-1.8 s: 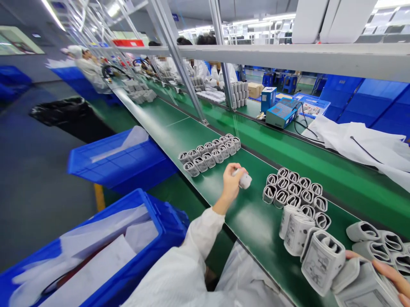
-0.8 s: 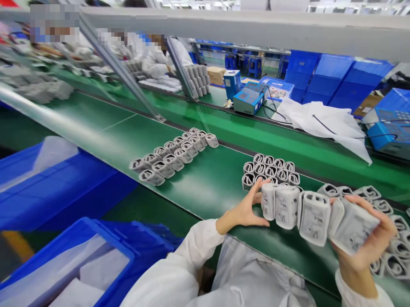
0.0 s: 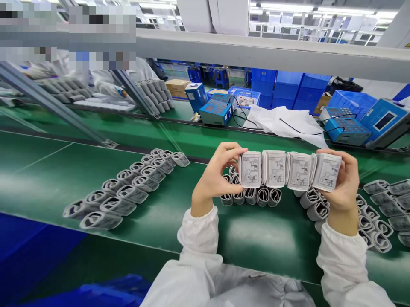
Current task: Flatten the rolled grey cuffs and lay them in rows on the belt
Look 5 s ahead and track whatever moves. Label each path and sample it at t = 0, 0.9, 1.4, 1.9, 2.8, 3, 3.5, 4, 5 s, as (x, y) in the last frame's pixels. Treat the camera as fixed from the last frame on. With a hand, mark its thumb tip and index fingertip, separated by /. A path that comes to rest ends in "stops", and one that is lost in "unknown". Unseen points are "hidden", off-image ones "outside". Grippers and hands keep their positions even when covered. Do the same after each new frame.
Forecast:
row of four grey cuffs: (288, 171) (283, 169) (280, 168) (280, 169) (274, 178) (257, 206) (252, 219) (265, 189) (246, 171)
row of five grey cuffs: hidden hidden hidden hidden hidden (331, 182) (331, 182) (340, 191) (295, 193)
row of five grey cuffs: hidden hidden hidden hidden hidden (340, 219) (340, 219) (340, 219) (303, 243)
left hand: (247, 183)/(247, 151) (247, 181)/(244, 151) (246, 180)/(242, 150) (246, 181)/(241, 150) (244, 193)/(240, 164) (232, 217)/(230, 205) (236, 243)/(239, 232) (275, 224)/(280, 209) (266, 247)/(276, 234)
right hand: (305, 189)/(331, 153) (298, 188)/(320, 155) (298, 189)/(318, 155) (299, 189)/(317, 156) (295, 200)/(305, 166) (284, 217)/(280, 198) (302, 209)/(298, 198) (337, 205)/(348, 193) (312, 198)/(312, 196)

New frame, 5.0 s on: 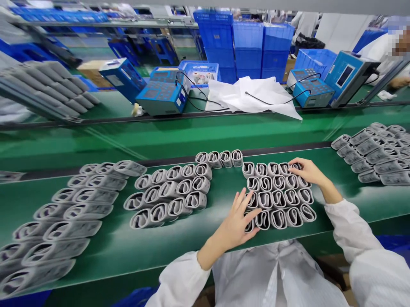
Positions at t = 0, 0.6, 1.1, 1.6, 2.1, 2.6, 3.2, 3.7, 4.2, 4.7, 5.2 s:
row of five grey cuffs: (272, 169) (283, 166) (284, 158) (284, 158) (284, 158) (284, 158) (284, 156) (304, 132) (295, 132) (290, 129) (287, 131)
row of grey cuffs: (277, 182) (277, 182) (291, 174) (285, 172) stops
row of five grey cuffs: (279, 199) (279, 199) (279, 199) (290, 198) (287, 192) (285, 200) (288, 190) stops
row of five grey cuffs: (279, 218) (284, 226) (287, 214) (286, 224) (282, 228) (282, 230) (291, 213) stops
left hand: (255, 225)/(260, 211) (263, 240)/(265, 227) (267, 220)/(274, 205) (275, 236)/(287, 216) (272, 230)/(283, 230) (272, 234)/(286, 227) (262, 158)/(258, 153) (263, 138)/(256, 122) (247, 158)/(239, 120) (266, 160)/(235, 112) (270, 155)/(234, 112)
right hand: (289, 168)/(289, 166) (308, 173)/(306, 171) (318, 175)/(314, 175) (312, 201)/(312, 202) (311, 181)/(313, 189) (307, 231)/(306, 206) (301, 154)/(304, 155) (335, 130)/(338, 109) (327, 138)/(342, 105) (317, 137)/(338, 108) (313, 139)/(334, 108)

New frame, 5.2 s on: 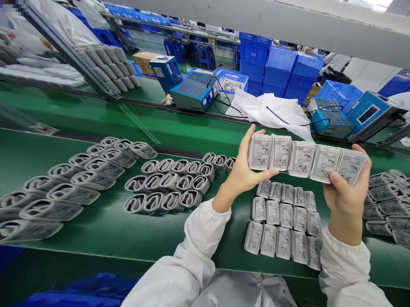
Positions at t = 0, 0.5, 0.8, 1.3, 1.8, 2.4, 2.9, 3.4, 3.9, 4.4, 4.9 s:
row of five grey cuffs: (302, 159) (298, 160) (300, 159) (301, 159) (299, 158) (297, 157) (297, 158) (296, 157) (295, 157) stops
left hand: (278, 177)/(254, 126) (261, 153)/(255, 135) (268, 165)/(256, 134) (276, 174)/(255, 131) (272, 172)/(253, 130) (271, 171)/(252, 130) (271, 171)/(252, 131) (271, 169)/(252, 131) (270, 167)/(251, 131) (270, 166)/(250, 131) (269, 164)/(249, 131)
right hand: (326, 173)/(355, 147) (322, 176)/(356, 149) (325, 171)/(354, 148) (324, 171)/(352, 148) (323, 172)/(351, 148) (321, 171)/(347, 148) (321, 172)/(346, 149) (331, 172)/(346, 148) (367, 168)/(344, 145) (340, 168)/(344, 148) (346, 167)/(338, 146)

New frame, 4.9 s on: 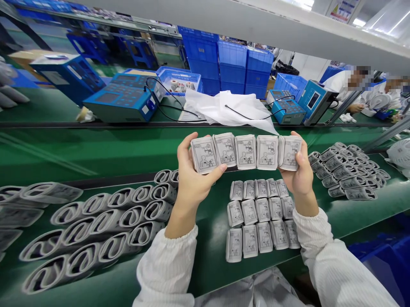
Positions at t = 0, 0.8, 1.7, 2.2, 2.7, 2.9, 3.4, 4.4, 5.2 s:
row of five grey cuffs: (247, 152) (257, 168) (247, 181) stops
row of grey cuffs: (260, 188) (260, 188) (253, 158) (253, 159) (253, 159) (253, 159) (252, 160) (249, 159) (248, 161)
left hand: (227, 165)/(197, 136) (238, 174)/(237, 163) (201, 162)/(210, 149) (204, 169)/(208, 152) (203, 170)/(206, 153) (203, 169)/(207, 154) (202, 168)/(204, 153) (200, 166)/(202, 152) (198, 167)/(203, 152)
right hand: (296, 151)/(289, 132) (278, 175)/(283, 167) (286, 149)/(298, 139) (287, 150)/(296, 140) (288, 149)/(296, 140) (288, 149)/(295, 140) (287, 151)/(296, 141) (286, 153)/(295, 142) (286, 155)/(294, 143)

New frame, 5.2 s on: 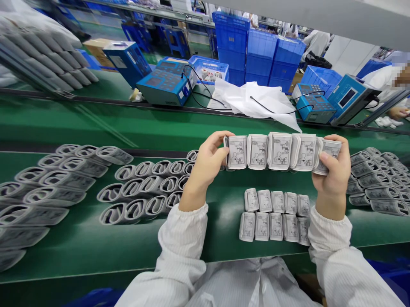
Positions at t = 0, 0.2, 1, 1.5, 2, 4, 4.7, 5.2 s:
row of grey cuffs: (280, 151) (280, 150) (280, 150) (273, 172) (273, 180) (294, 178) (274, 177) (286, 147)
left hand: (228, 151)/(234, 138) (228, 152)/(234, 138) (228, 150)/(232, 138) (260, 176)/(254, 167) (260, 183)/(251, 178) (109, 154)/(90, 151) (256, 185)/(256, 170) (252, 142)/(250, 126)
right hand: (318, 151)/(327, 140) (319, 152)/(328, 141) (317, 150)/(326, 140) (285, 180)/(288, 159) (274, 186)/(272, 173) (299, 180)/(298, 169) (280, 183)/(281, 168) (331, 143)/(315, 140)

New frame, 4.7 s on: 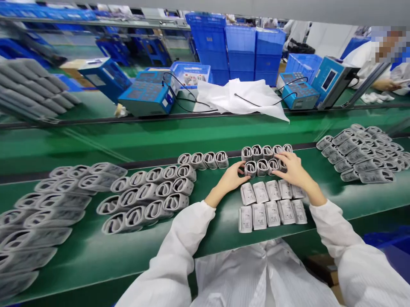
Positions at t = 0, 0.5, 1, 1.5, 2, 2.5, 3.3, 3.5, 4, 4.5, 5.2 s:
row of grey cuffs: (266, 167) (265, 134) (257, 143) stops
left hand: (250, 177)/(248, 163) (232, 134)/(230, 120) (221, 137)/(223, 126) (217, 137)/(221, 127) (218, 138)/(221, 128) (216, 140)/(218, 126) (218, 144)/(218, 128) (220, 143)/(219, 127) (220, 143)/(219, 127) (223, 141)/(221, 128) (227, 140)/(222, 129)
right hand: (272, 172)/(271, 158) (304, 123)/(291, 123) (293, 131)/(280, 130) (295, 132)/(281, 130) (296, 132)/(281, 131) (295, 132)/(282, 134) (299, 134)/(285, 136) (297, 133)/(284, 134) (299, 133)/(285, 134) (301, 131)/(285, 132) (301, 125)/(282, 131)

